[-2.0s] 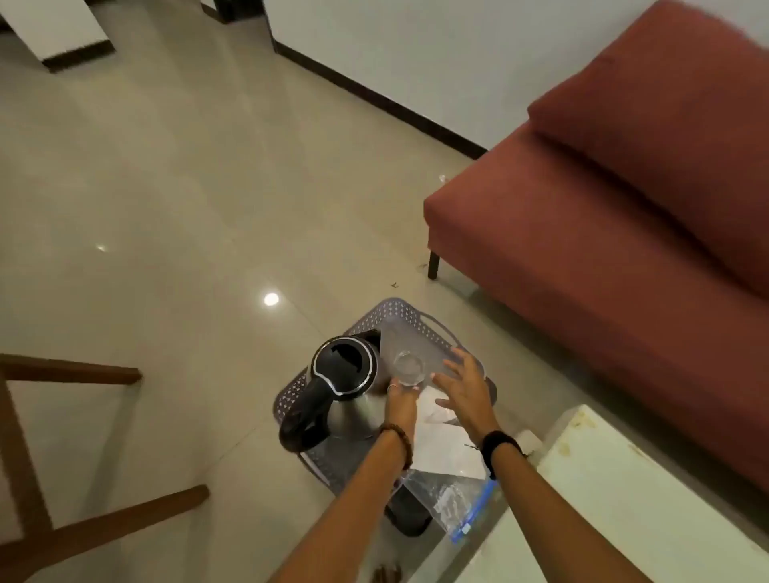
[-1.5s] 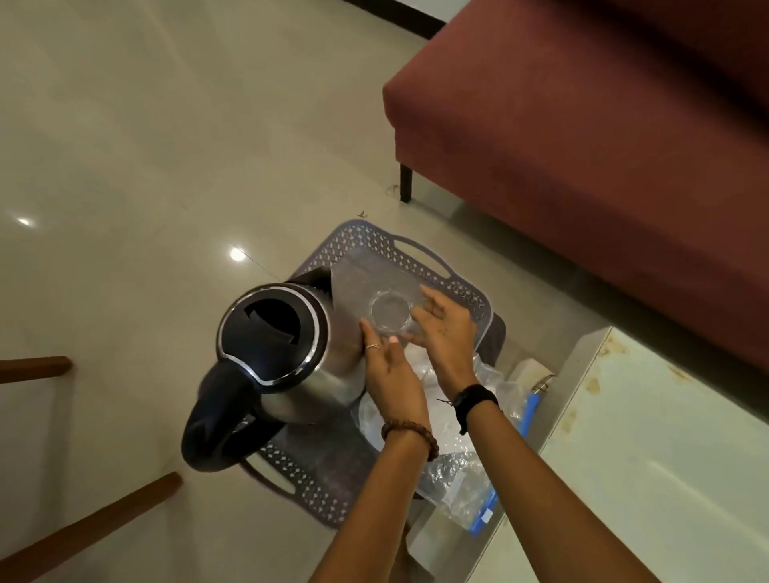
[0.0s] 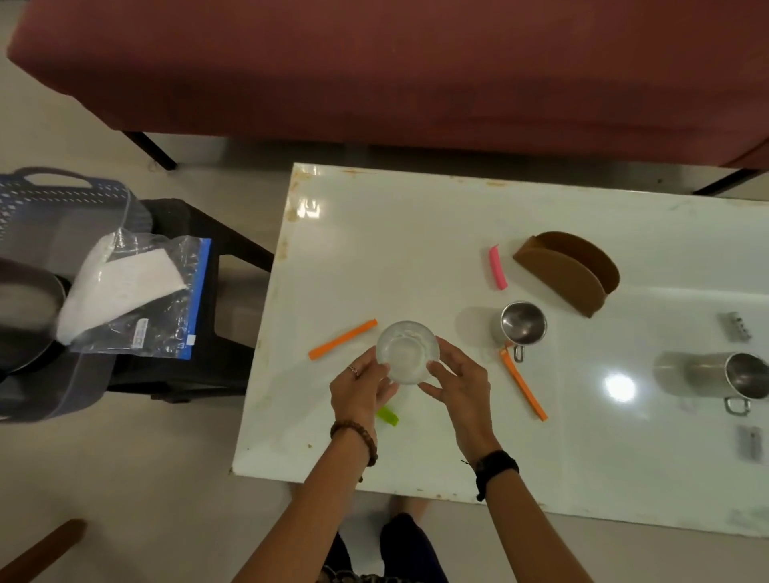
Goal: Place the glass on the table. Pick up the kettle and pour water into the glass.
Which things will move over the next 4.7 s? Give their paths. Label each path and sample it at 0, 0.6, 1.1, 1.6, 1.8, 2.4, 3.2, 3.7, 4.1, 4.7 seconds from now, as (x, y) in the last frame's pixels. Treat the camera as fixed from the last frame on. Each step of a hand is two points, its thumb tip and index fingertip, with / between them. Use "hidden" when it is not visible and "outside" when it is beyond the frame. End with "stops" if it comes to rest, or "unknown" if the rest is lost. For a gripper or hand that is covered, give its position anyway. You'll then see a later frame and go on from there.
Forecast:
clear drinking glass: (407, 352) (444, 345) (444, 345) (444, 345) (444, 345) (444, 345) (406, 336) stops
steel electric kettle: (24, 315) (24, 315) (24, 315) outside outside (268, 376) (455, 471) (463, 461) (466, 462) (461, 467)
left hand: (389, 366)/(382, 348) (151, 418)/(147, 411) outside outside outside (187, 400)/(187, 382) (381, 365)/(389, 322) (396, 379)/(395, 323) stops
right hand: (429, 362)/(427, 339) (187, 401)/(162, 387) outside outside outside (90, 515)/(150, 561) (455, 506)/(465, 546) (448, 454)/(463, 485) (453, 460)/(465, 489) (448, 468)/(462, 498)

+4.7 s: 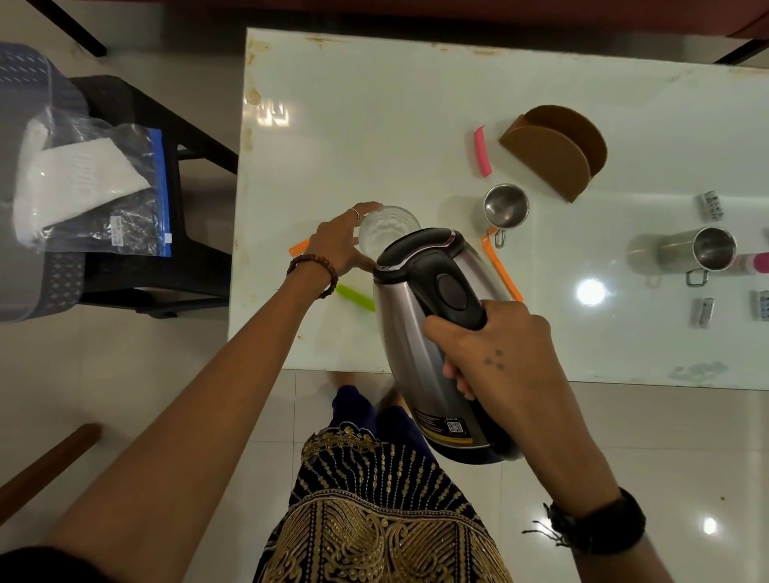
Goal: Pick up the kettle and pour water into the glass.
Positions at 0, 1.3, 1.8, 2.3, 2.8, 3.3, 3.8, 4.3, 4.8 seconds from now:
right hand: (430, 317)/(443, 347) (429, 325)/(442, 365) (429, 321)/(440, 361) (428, 315)/(441, 356) (426, 315)/(439, 352) (428, 315)/(440, 351) (422, 312)/(433, 345) stops

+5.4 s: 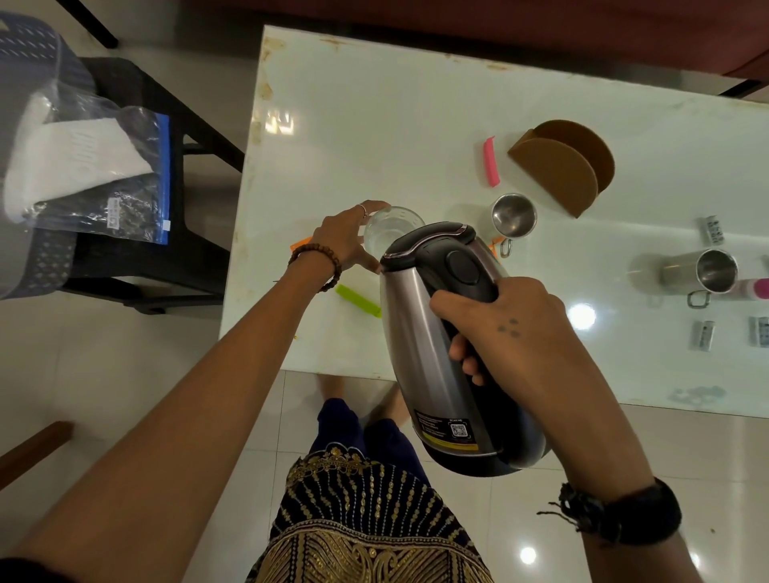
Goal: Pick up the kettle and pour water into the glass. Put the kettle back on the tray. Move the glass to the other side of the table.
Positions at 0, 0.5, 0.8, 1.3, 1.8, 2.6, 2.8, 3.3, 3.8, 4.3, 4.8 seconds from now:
clear drinking glass: (392, 231) (391, 229) (392, 229) (404, 240) (404, 240) (404, 240) (404, 240) (404, 240) (404, 240) (395, 252) (448, 215)
steel electric kettle: (458, 343) (460, 341) (458, 341) (440, 344) (137, 314) outside outside outside stops
left hand: (379, 271)/(386, 211) (379, 271)/(386, 211) (379, 269)/(385, 209) (380, 274)/(377, 200) (33, 239)/(45, 235) outside outside outside (309, 295)/(295, 251) (400, 277)/(397, 203) (446, 241)/(461, 152)
right hand: (437, 302)/(449, 339) (436, 296)/(447, 331) (435, 295)/(446, 329) (420, 323)/(429, 361) outside outside outside outside (350, 291)/(358, 262) (381, 269)/(415, 217) (429, 238)/(478, 165)

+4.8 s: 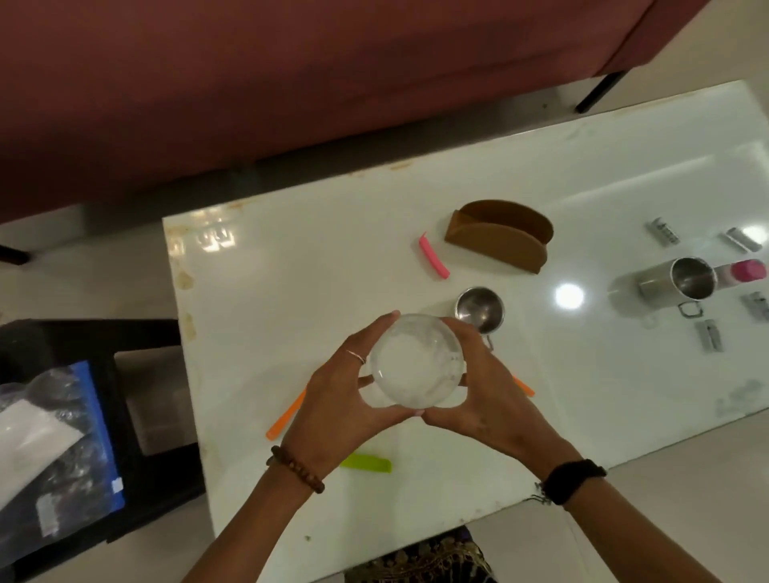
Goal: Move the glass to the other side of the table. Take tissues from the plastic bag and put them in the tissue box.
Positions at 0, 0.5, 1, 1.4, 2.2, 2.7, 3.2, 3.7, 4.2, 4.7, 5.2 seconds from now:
clear drinking glass: (417, 361) (614, 198) (571, 173) (555, 190) (565, 186) stops
clear zip bag with blue seal: (54, 457) (54, 457) (54, 457) (54, 457) (54, 457) (54, 457) (54, 457) (54, 457) (50, 409) (331, 387) (425, 370)
white paper tissue: (30, 445) (30, 445) (30, 445) (30, 445) (30, 445) (30, 445) (30, 445) (30, 445) (11, 403) hidden hidden
left hand: (428, 410)/(404, 316) (650, 237)/(623, 135) (599, 196)/(568, 140) (579, 210)/(546, 159) (581, 211)/(545, 147) (564, 271)/(570, 258) (152, 522)/(143, 499) outside outside (267, 362)/(265, 356) (335, 285)/(335, 273)
right hand: (409, 411)/(426, 319) (633, 241)/(653, 144) (585, 203)/(595, 139) (567, 219)/(572, 160) (566, 217)/(579, 155) (575, 272)/(572, 249) (199, 482)/(158, 467) (32, 565)/outside outside (230, 421)/(242, 392) (529, 426)/(518, 412)

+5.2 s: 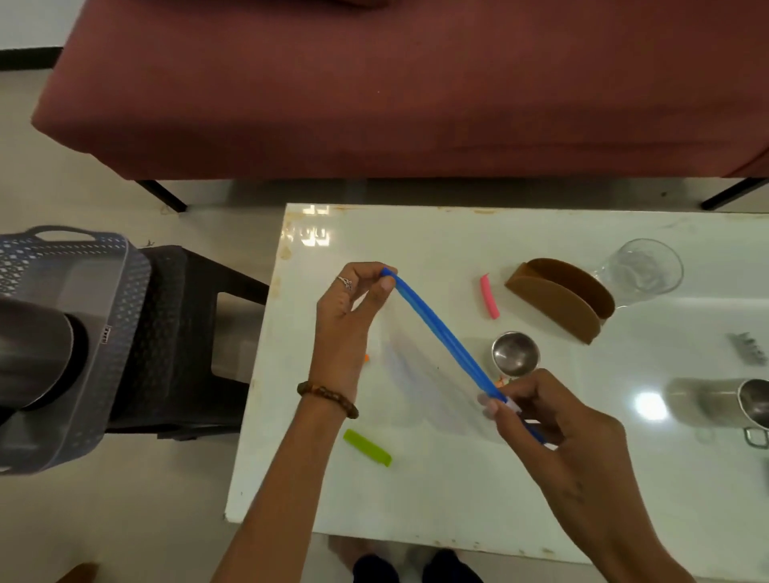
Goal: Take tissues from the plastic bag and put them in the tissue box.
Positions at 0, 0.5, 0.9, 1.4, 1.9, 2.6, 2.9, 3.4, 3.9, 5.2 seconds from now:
clear zip bag with blue seal: (439, 367) (445, 374) (453, 368) (467, 378) (478, 385) (435, 394) (395, 392) (357, 391) stops
white paper tissue: hidden hidden hidden hidden (475, 412) (448, 409) (477, 396) (481, 384) (470, 392) (460, 391)
left hand: (391, 277)/(394, 267) (445, 351)/(451, 346) (445, 353)/(447, 353) (440, 359)/(446, 361) (411, 357)/(425, 353) (390, 345)/(386, 353) (356, 352)/(339, 357) (404, 345)/(412, 341) (419, 363)/(444, 343) (432, 357)/(465, 351)
right hand: (496, 417)/(496, 413) (463, 387)/(469, 388) (467, 367)/(479, 350) (478, 383)/(451, 353) (525, 379)/(506, 378) (467, 414)/(478, 423) (496, 394)/(499, 399) (521, 388)/(540, 376) (502, 398)/(515, 353) (485, 376)/(488, 423)

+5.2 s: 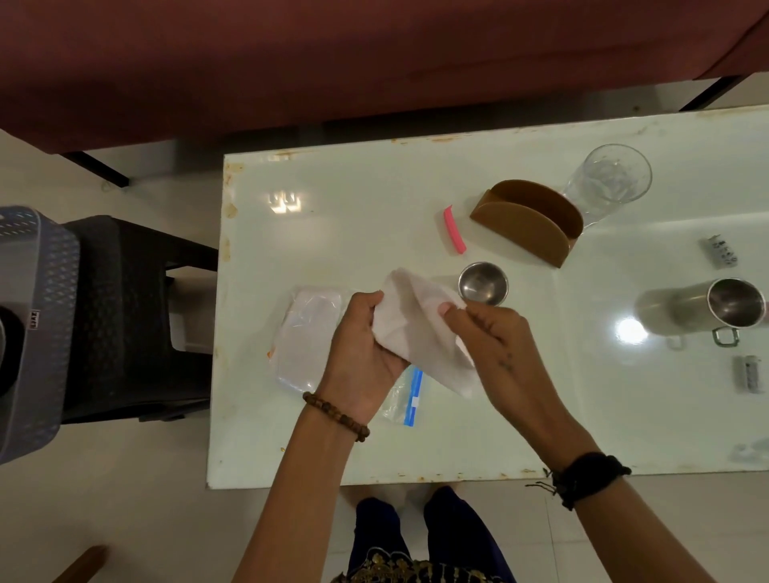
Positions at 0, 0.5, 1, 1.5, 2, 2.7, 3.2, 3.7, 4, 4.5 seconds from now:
white paper tissue: (423, 327) (434, 348) (448, 332) (428, 308) (429, 300) (512, 291) (566, 182) (539, 200) (543, 206) (523, 199)
brown tissue holder: (527, 219) (527, 219) (527, 219) (527, 219) (527, 219) (527, 219) (527, 219) (527, 219) (527, 219) (509, 217)
right hand: (440, 304)/(445, 351) (484, 268)/(475, 276) (506, 279)/(486, 282) (431, 346)/(422, 302) (443, 323)/(416, 337) (522, 334)/(519, 308) (614, 218)/(613, 214) (588, 231)/(588, 226) (604, 237)/(601, 224) (569, 234)/(560, 218)

